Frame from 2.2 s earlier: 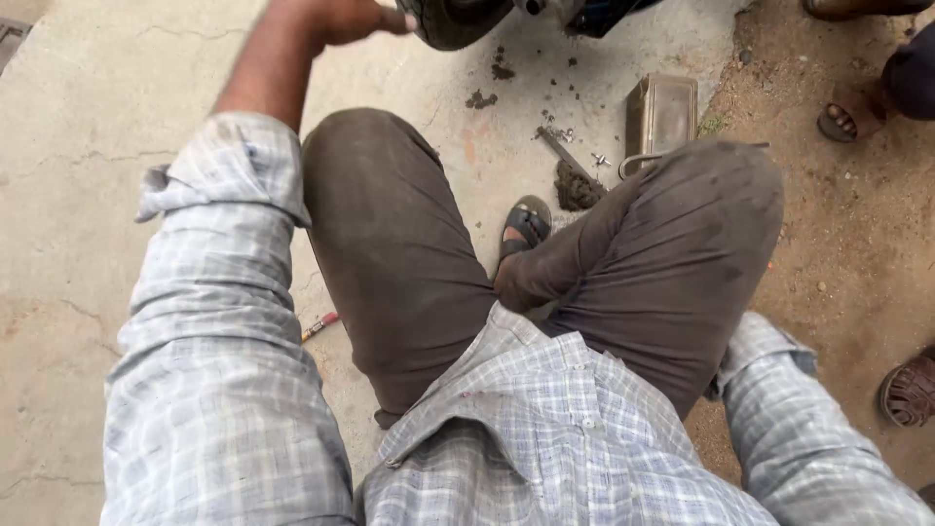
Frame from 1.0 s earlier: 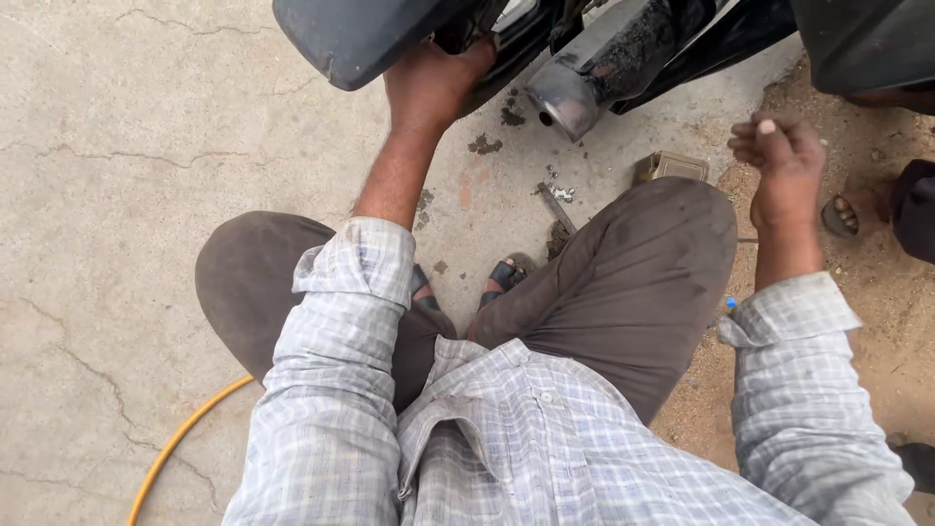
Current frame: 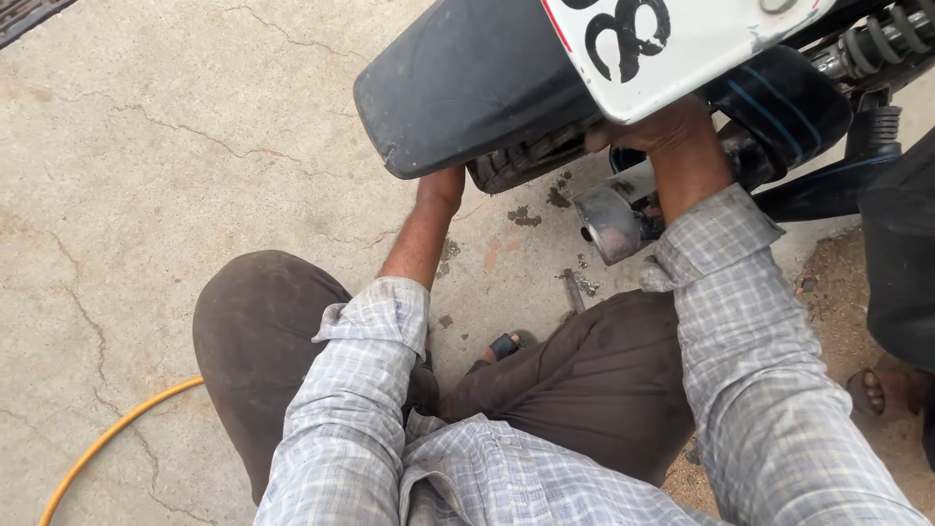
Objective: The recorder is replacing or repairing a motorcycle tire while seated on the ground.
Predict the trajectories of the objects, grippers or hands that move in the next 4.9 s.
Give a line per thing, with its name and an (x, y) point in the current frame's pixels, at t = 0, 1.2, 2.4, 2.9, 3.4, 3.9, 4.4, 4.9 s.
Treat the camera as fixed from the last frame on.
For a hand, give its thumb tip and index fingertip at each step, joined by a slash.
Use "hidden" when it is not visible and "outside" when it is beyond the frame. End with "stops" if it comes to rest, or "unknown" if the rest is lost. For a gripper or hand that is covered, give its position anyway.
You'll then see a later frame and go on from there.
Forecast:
black motorcycle rear tire: (533, 156) (551, 148) (535, 149) (524, 145) (528, 153) (531, 149) stops
left hand: (463, 129)/(461, 117) (482, 119)/(490, 114) (456, 127)/(471, 135) (460, 121)/(468, 121) (459, 121)/(462, 117) (457, 124)/(469, 124) (457, 123)/(473, 129) (467, 124)/(479, 127)
right hand: (579, 142)/(559, 85) (586, 122)/(562, 68) (599, 91)/(565, 56) (553, 161)/(517, 131) (632, 114)/(568, 42) (615, 131)/(561, 67) (558, 159)/(530, 125) (576, 145)/(540, 101)

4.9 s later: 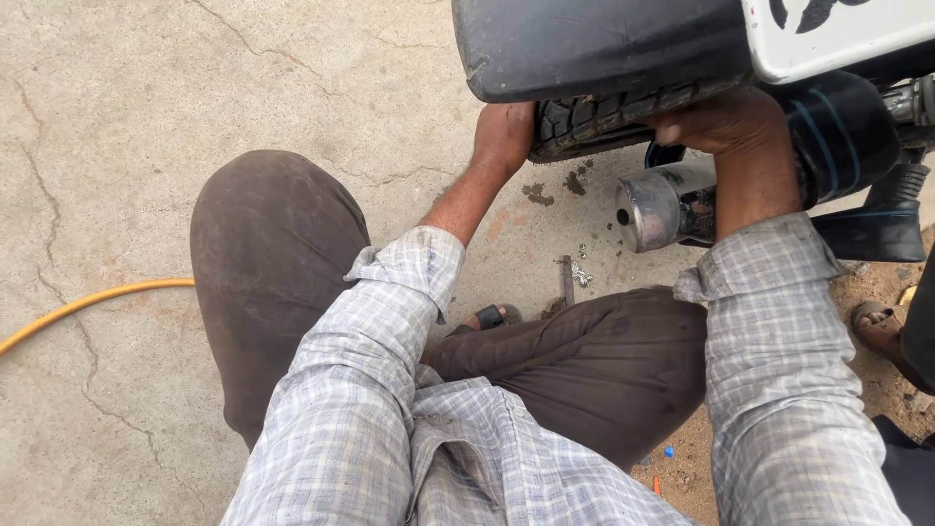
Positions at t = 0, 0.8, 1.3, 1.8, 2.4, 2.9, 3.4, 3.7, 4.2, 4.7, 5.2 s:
black motorcycle rear tire: (592, 121) (591, 117) (602, 116) (596, 128) (607, 117) (597, 119) (595, 119) (614, 123) (592, 128) (596, 118) (602, 117)
left hand: (531, 85)/(537, 94) (532, 84)/(536, 91) (539, 78)/(539, 84) (547, 85)/(547, 81) (553, 76)/(551, 75) (520, 71)/(531, 74) (538, 77)/(543, 81) (558, 78)/(559, 85) (529, 77)/(533, 76) (531, 77)/(535, 91) (514, 85)/(529, 92)
right hand: (657, 127)/(632, 72) (601, 151)/(588, 114) (819, 57)/outside (645, 128)/(614, 79) (613, 149)/(593, 111) (733, 72)/(693, 17) (597, 149)/(580, 116) (789, 83)/outside (651, 140)/(619, 81) (614, 142)/(597, 106) (849, 75)/outside

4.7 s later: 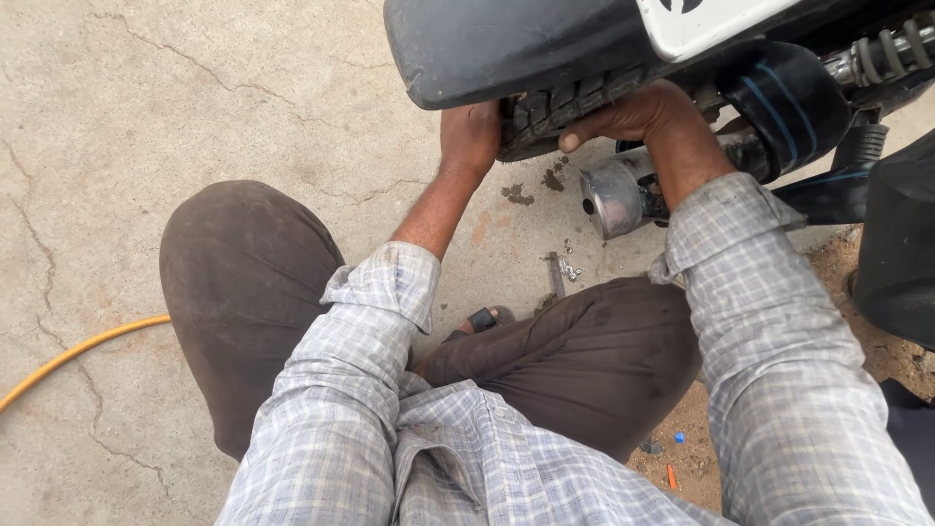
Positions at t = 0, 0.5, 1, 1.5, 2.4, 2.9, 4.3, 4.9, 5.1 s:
left hand: (491, 75)/(499, 89) (475, 84)/(494, 91) (485, 88)/(495, 85) (508, 69)/(510, 72) (479, 76)/(488, 81) (509, 75)/(513, 79) (475, 73)/(496, 88) (494, 79)/(498, 81) (498, 82)/(500, 82)
right hand: (577, 131)/(558, 98) (782, 44)/outside (603, 123)/(575, 74) (570, 133)/(547, 101) (545, 149)/(531, 110) (701, 82)/(640, 12) (742, 57)/outside (668, 101)/(622, 2) (728, 63)/outside

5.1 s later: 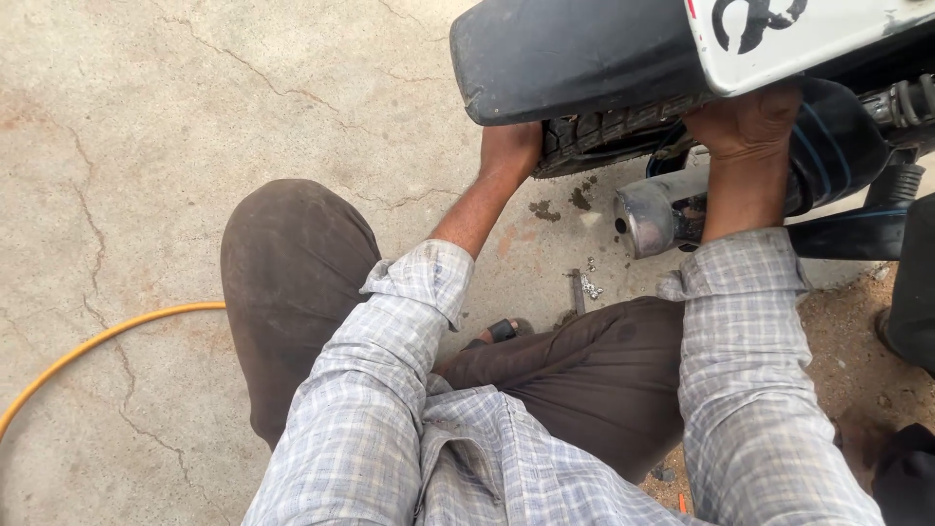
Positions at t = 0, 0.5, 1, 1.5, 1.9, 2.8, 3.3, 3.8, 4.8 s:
black motorcycle rear tire: (606, 134) (600, 143) (572, 135) (578, 136) (592, 130) (591, 123) (589, 125) (593, 118) (585, 129)
left hand: (533, 105)/(534, 106) (555, 107)/(552, 103) (541, 110)/(537, 107) (533, 102)/(535, 103) (529, 94)/(546, 116) (524, 90)/(539, 118) (534, 85)/(540, 106) (531, 84)/(539, 105) (519, 94)/(530, 102)
right hand: (756, 98)/(705, 15) (590, 172)/(580, 134) unknown

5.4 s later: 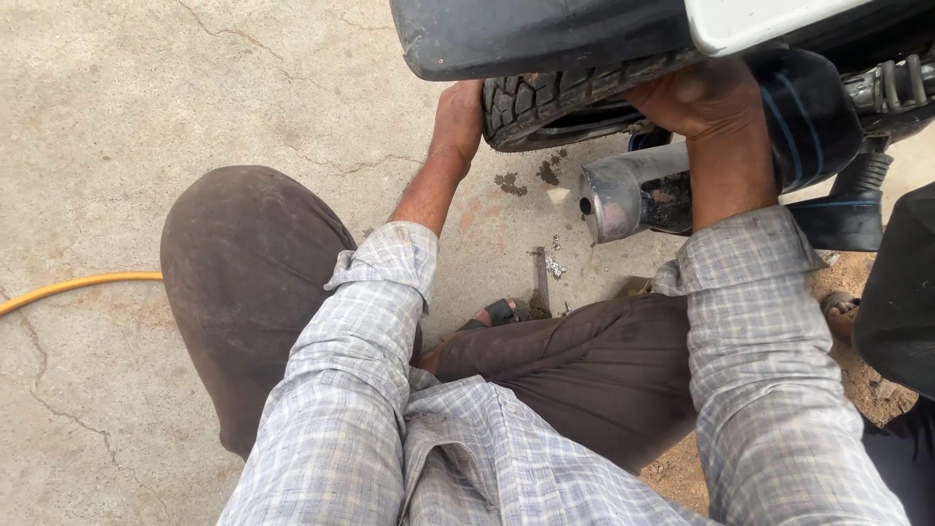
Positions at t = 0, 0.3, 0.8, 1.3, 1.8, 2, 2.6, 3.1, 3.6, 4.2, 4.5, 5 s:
left hand: (475, 62)/(500, 87) (489, 59)/(502, 75) (487, 53)/(507, 80) (490, 54)/(500, 63) (491, 55)/(505, 75) (487, 57)/(500, 74) (487, 66)/(499, 69) (494, 54)/(502, 48) (493, 52)/(501, 54) (484, 63)/(493, 57) (493, 62)/(503, 62) (489, 55)/(495, 60)
right hand: (665, 59)/(630, 33) (552, 160)/(532, 126) (728, 82)/(665, 15) (619, 114)/(593, 61) (558, 146)/(543, 119) (653, 84)/(610, 38) (553, 152)/(548, 121) (665, 91)/(625, 34) (686, 103)/(631, 35) (585, 120)/(572, 81) (769, 57)/(699, 26) (597, 120)/(568, 72)

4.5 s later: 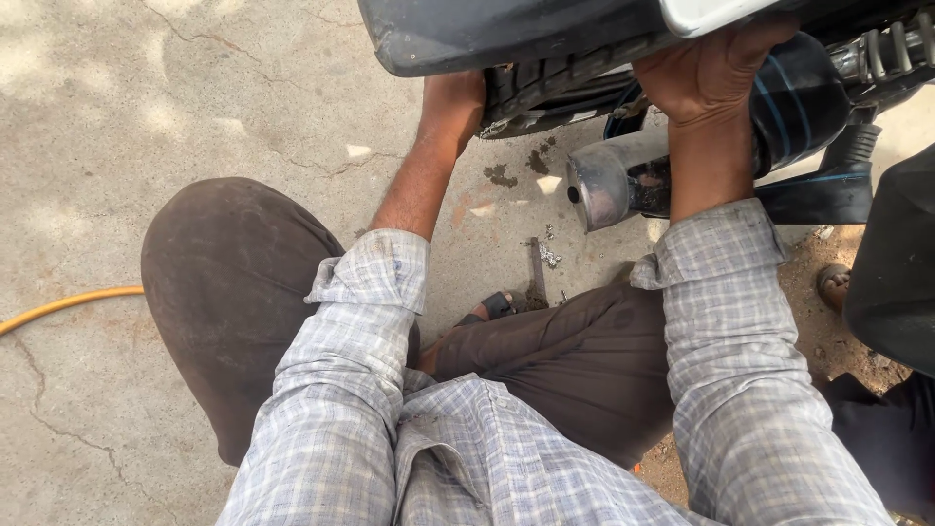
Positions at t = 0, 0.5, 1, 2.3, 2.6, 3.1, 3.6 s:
black motorcycle rear tire: (558, 89) (549, 89) (537, 79) (556, 88) (559, 96) stops
left hand: (482, 52)/(493, 52) (477, 46)/(484, 50) (463, 52)/(489, 80) (485, 48)/(489, 62) (491, 48)/(494, 60) (485, 45)/(496, 76) (487, 55)/(509, 59)
right hand: (762, 36)/(690, 7) (588, 108)/(557, 59) (573, 109)/(548, 68) (596, 99)/(577, 57) (603, 100)/(585, 46) (591, 93)/(572, 41) (625, 82)/(628, 64)

